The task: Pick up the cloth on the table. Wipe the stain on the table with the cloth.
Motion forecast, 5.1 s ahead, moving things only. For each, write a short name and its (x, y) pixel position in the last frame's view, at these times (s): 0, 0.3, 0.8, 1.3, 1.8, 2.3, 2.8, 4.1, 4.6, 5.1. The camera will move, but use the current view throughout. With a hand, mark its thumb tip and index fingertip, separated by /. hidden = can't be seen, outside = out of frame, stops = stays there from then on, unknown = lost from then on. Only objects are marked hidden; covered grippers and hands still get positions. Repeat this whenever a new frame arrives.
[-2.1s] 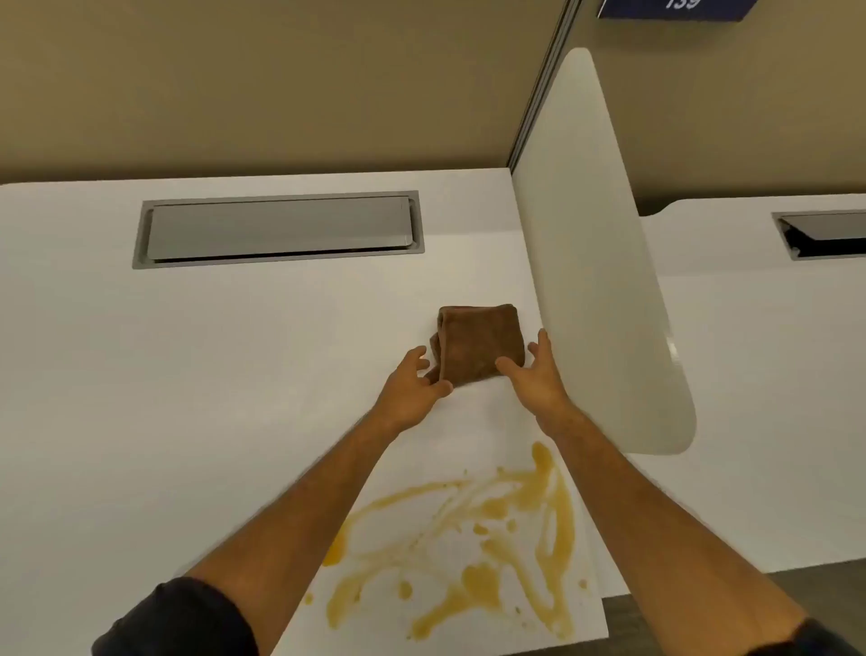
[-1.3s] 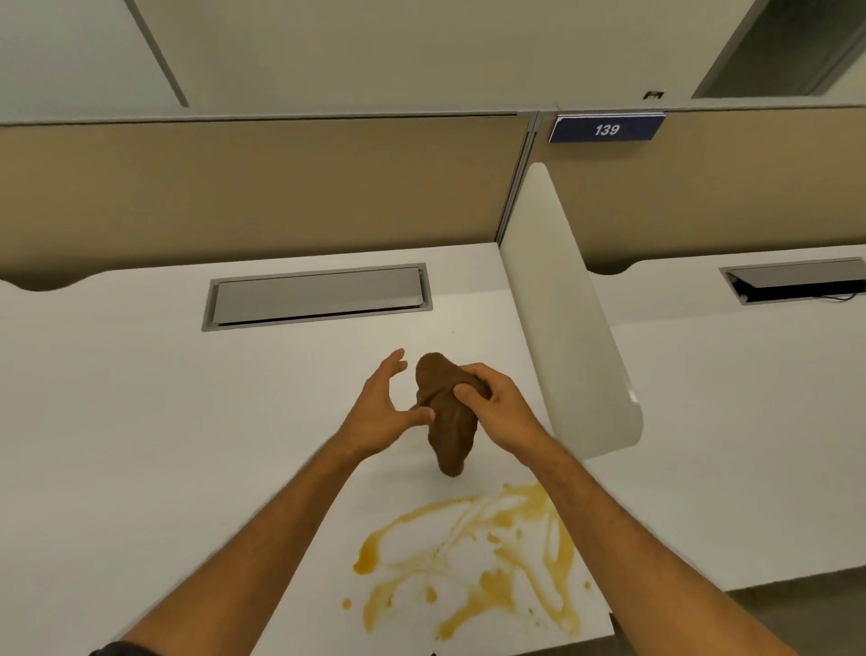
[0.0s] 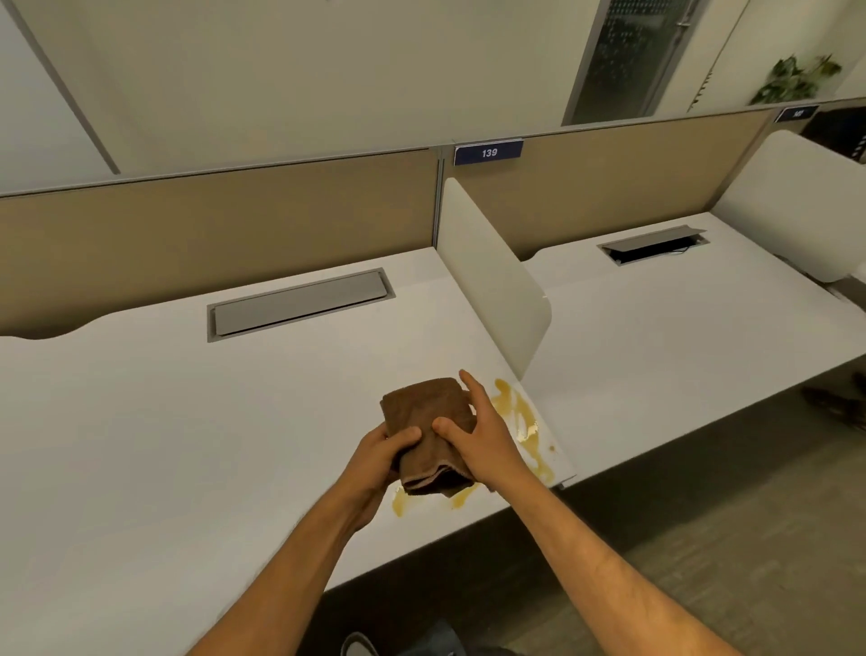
brown cloth: (429, 433) (474, 452) (507, 485) (460, 532) (408, 501) (397, 504) (409, 496) (395, 472) (370, 434) (377, 464)
left hand: (424, 426)/(424, 420) (482, 453)/(476, 440) (457, 492)/(466, 465) (375, 517)/(374, 463) (357, 507)/(360, 460) (358, 508)/(362, 463) (359, 513)/(362, 465) (360, 509)/(346, 454) (358, 501)/(340, 449) (354, 496)/(346, 453)
right hand: (434, 414)/(456, 372) (462, 437)/(473, 412) (510, 470)/(500, 464) (459, 513)/(467, 501) (384, 520)/(425, 481) (379, 524)/(406, 484) (394, 524)/(420, 478) (378, 486)/(405, 452) (345, 452)/(370, 417) (355, 484)/(379, 449)

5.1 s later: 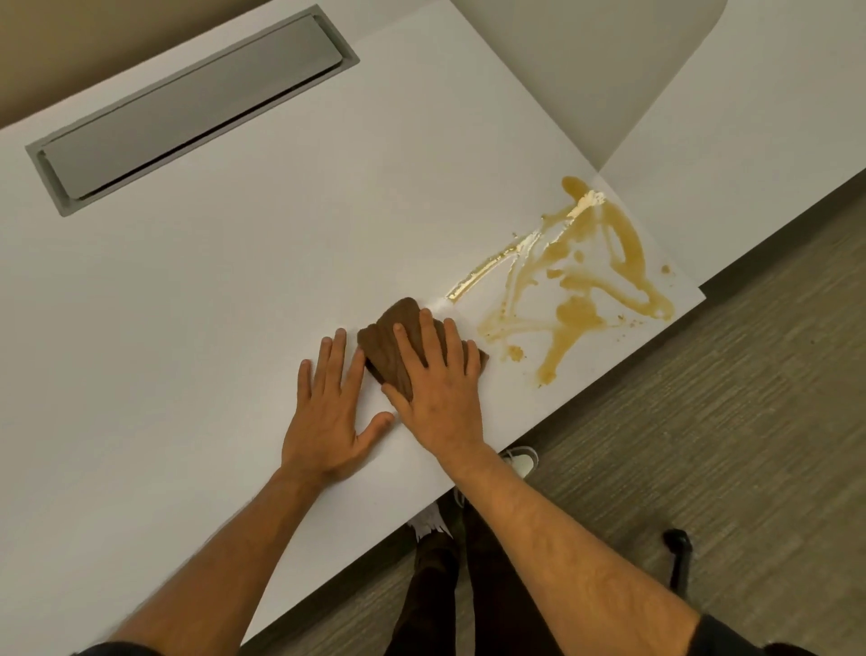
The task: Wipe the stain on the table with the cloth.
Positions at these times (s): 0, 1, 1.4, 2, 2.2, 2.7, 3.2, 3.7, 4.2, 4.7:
brown cloth: (410, 348) (483, 367) (466, 325) (433, 264) (436, 267) (481, 355) (537, 353) (525, 341) (492, 283) (457, 246)
left hand: (393, 405)/(358, 342) (429, 360)/(407, 294) (427, 356)/(408, 293) (429, 351)/(401, 289) (427, 349)/(401, 288) (424, 353)/(399, 288) (426, 355)/(400, 288) (428, 360)/(401, 291) (428, 360)/(400, 292) (422, 345)/(387, 278)
right hand: (386, 381)/(406, 324) (444, 398)/(494, 341) (437, 347)/(479, 300) (416, 290)/(433, 238) (422, 293)/(440, 241) (465, 392)/(490, 335) (514, 380)/(546, 325) (486, 354)/(540, 310) (455, 296)/(506, 254) (443, 274)/(441, 222)

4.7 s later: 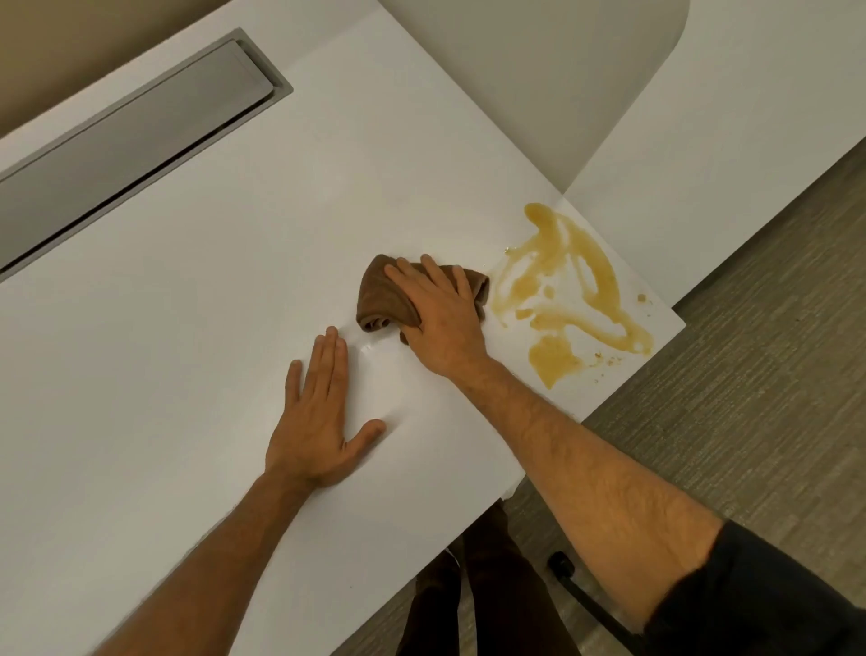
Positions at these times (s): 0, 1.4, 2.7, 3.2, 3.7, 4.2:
brown cloth: (413, 293) (535, 415) (493, 323) (461, 280) (459, 258) (474, 305)
left hand: (383, 411)/(339, 338) (402, 449)/(369, 356) (441, 403)/(430, 324) (438, 400)/(428, 325) stops
right hand: (401, 325)/(392, 269) (518, 449)/(548, 389) (466, 337)/(508, 287) (455, 297)/(476, 254) (430, 283)/(458, 223) (470, 325)/(462, 270)

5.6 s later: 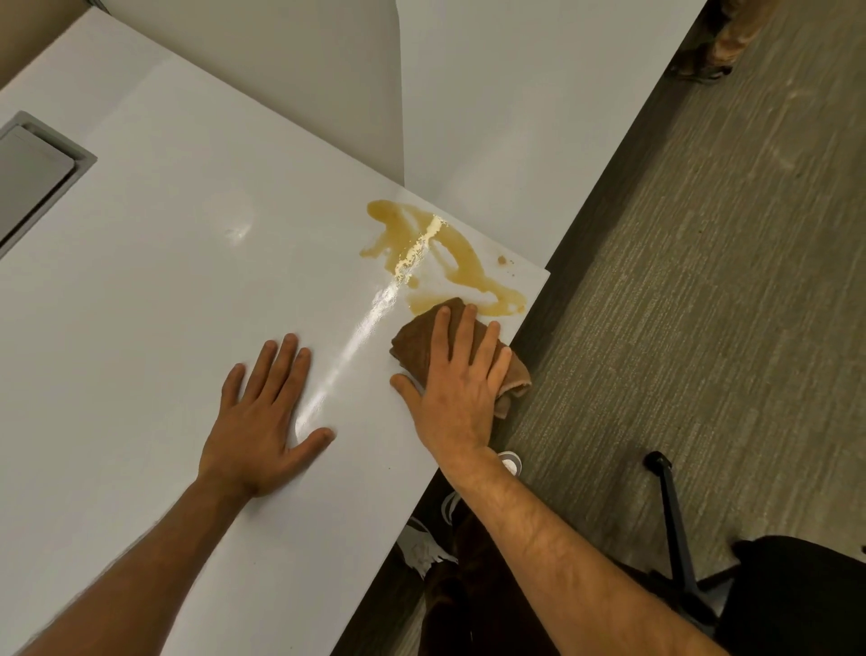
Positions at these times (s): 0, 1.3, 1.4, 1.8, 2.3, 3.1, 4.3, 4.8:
brown cloth: (453, 353) (381, 263) (367, 256) (324, 300) (380, 258) (327, 221) (327, 255) (310, 358)
left hand: (328, 421)/(301, 349) (330, 423)/(303, 352) (329, 423)/(302, 351) (331, 422)/(304, 350) (331, 421)/(305, 349) (328, 419)/(300, 348) (307, 404)/(239, 339) (293, 405)/(235, 344)
right hand: (392, 372)/(450, 312) (343, 297)/(372, 237) (333, 294)/(352, 235) (333, 313)/(325, 267) (344, 277)/(384, 229) (306, 258)/(310, 205) (305, 293)/(313, 235) (310, 403)/(287, 351)

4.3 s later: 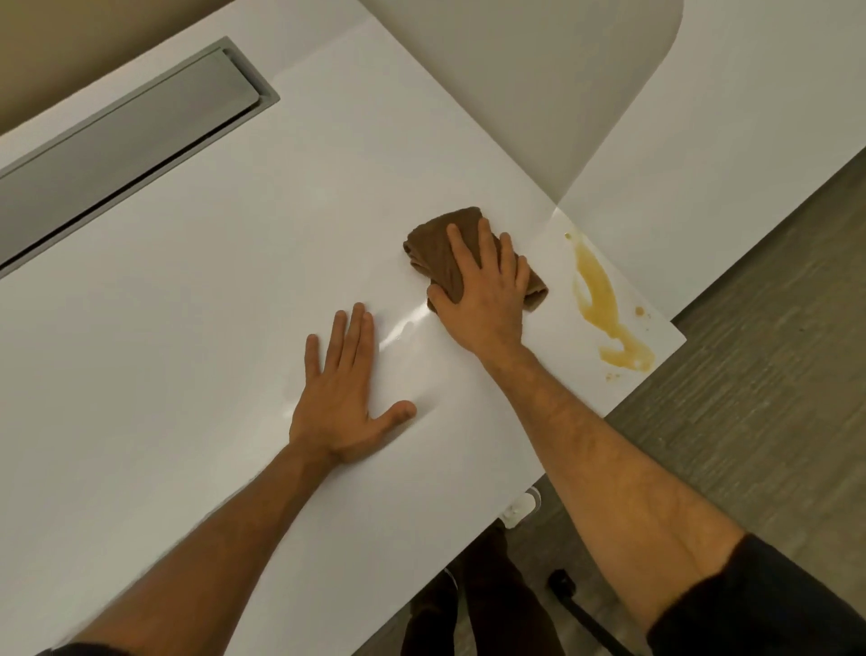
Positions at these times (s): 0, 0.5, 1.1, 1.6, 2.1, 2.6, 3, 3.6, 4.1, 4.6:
brown cloth: (465, 257) (424, 352) (515, 411) (619, 374) (609, 355) (599, 344) (563, 377) (626, 322) (562, 322) (600, 276)
left hand: (415, 398)/(366, 314) (404, 395)/(359, 317) (408, 410)/(377, 334) (504, 395)/(480, 310) (507, 379)/(486, 304) stops
right hand: (433, 287)/(458, 234) (411, 396)/(404, 339) (502, 449)/(514, 392) (617, 404)/(649, 356) (559, 373)/(619, 322) (554, 366)/(590, 309) (536, 399)/(552, 346) (582, 329)/(621, 285) (536, 342)/(538, 302) (573, 276)/(601, 247)

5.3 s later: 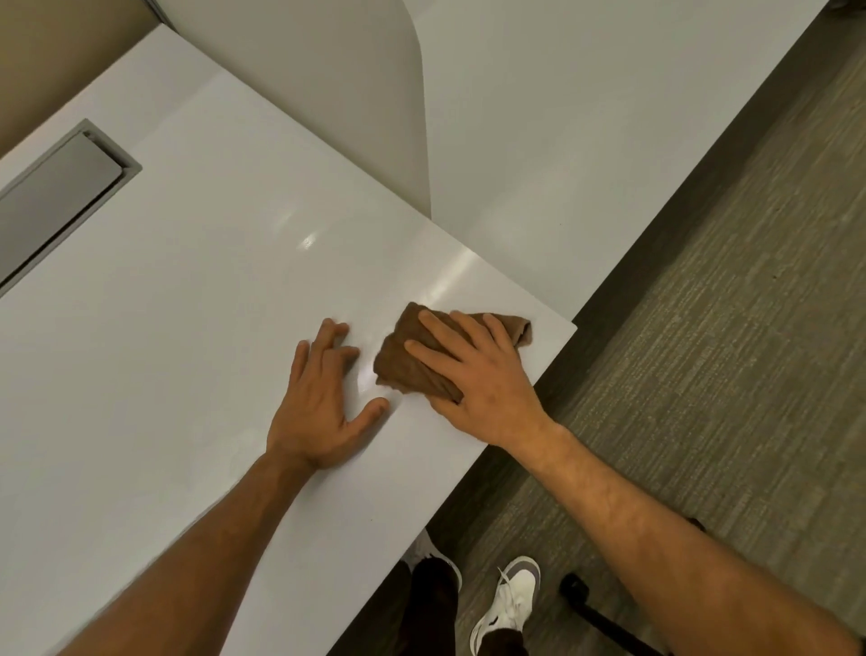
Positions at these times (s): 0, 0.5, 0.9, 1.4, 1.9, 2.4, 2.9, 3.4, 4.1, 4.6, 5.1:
brown cloth: (438, 350) (465, 279) (394, 278) (468, 315) (459, 331) (375, 515) (509, 596) (412, 577) (471, 520) (521, 455) (455, 511)
left hand: (387, 394)/(358, 343) (395, 397)/(355, 322) (392, 393)/(336, 319) (384, 383)/(348, 316) (364, 378)/(345, 320) (354, 379)/(344, 323) (427, 491)/(446, 423) (409, 479)/(438, 424) (417, 478)/(439, 421) (425, 484)/(441, 421) (421, 478)/(439, 419)
right hand: (435, 388)/(420, 338) (443, 302)/(461, 246) (379, 307)/(365, 259) (460, 349)/(451, 285) (446, 350)/(459, 296) (345, 554)/(351, 498) (489, 596)/(517, 557) (384, 578)/(457, 557) (461, 515)/(495, 488) (510, 456)/(530, 430) (434, 515)/(492, 481)

